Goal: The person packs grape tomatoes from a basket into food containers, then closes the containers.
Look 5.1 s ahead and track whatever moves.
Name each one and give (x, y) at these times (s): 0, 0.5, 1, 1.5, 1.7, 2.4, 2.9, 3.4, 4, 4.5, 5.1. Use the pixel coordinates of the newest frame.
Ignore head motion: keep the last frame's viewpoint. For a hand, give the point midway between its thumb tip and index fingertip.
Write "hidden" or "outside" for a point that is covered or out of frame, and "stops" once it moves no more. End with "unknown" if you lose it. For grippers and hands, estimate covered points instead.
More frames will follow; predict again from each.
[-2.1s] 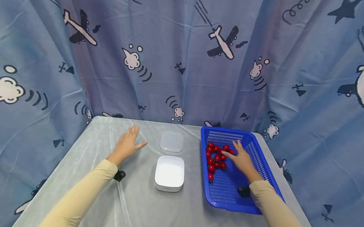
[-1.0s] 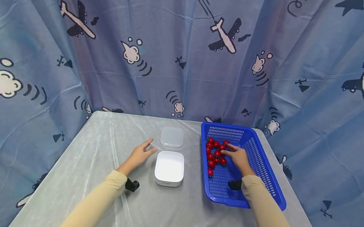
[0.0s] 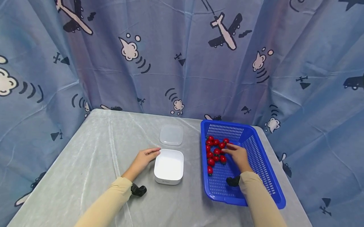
red grape tomato: (222, 152) (222, 152) (223, 151) (225, 147) (225, 144) (208, 139) (195, 140) (181, 143) (167, 151) (163, 156) (161, 160)
right hand: (230, 146) (230, 149) (228, 150) (231, 146) (231, 142) (215, 137) (202, 137) (188, 140) (173, 149) (169, 155) (167, 159)

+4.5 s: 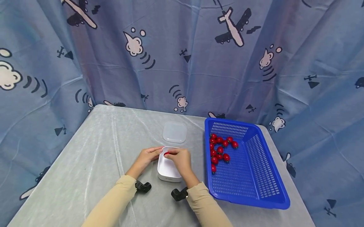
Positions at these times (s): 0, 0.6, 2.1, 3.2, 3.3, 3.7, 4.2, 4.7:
right hand: (172, 153) (170, 157) (182, 138) (237, 134) (239, 134) (244, 138) (244, 141) (242, 143)

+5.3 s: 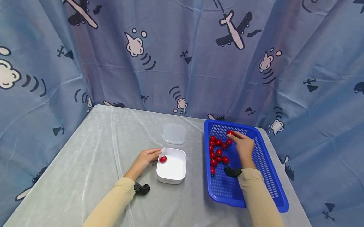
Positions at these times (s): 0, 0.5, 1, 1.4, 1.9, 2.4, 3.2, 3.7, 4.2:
red grape tomato: (230, 134) (218, 128) (204, 131) (190, 133) (179, 140) (173, 149) (167, 153) (167, 152) (180, 162)
right hand: (238, 132) (226, 127) (212, 129) (198, 132) (186, 139) (178, 149) (171, 155) (172, 154) (174, 150)

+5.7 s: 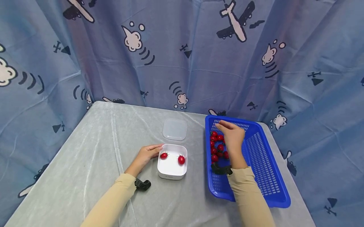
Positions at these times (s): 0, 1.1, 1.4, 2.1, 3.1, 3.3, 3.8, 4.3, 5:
red grape tomato: (225, 141) (225, 141) (225, 141) (225, 141) (212, 124) (208, 126) (194, 131) (184, 136) (172, 147)
right hand: (224, 121) (237, 134) (236, 136) (232, 139) (219, 122) (215, 124) (201, 128) (191, 134) (178, 145)

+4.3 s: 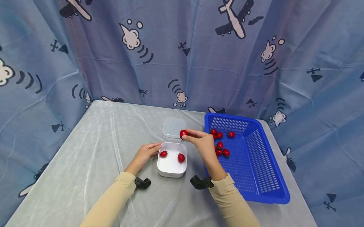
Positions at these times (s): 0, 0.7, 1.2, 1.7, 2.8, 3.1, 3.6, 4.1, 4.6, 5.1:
red grape tomato: (184, 134) (171, 146) (167, 152) (163, 156) (162, 160) stops
right hand: (190, 132) (177, 143) (173, 151) (168, 157) (177, 138) (192, 127) (222, 120) (236, 123) (241, 129) (239, 132)

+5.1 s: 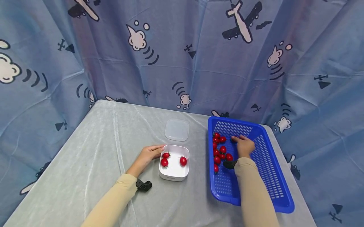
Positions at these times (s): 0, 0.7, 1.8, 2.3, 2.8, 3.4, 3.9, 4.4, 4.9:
red grape tomato: (234, 139) (234, 139) (227, 127) (205, 131) (191, 135) (178, 141) (173, 153) (172, 155) (173, 156)
right hand: (243, 136) (242, 138) (233, 124) (213, 129) (198, 133) (186, 140) (179, 152) (177, 155) (177, 155)

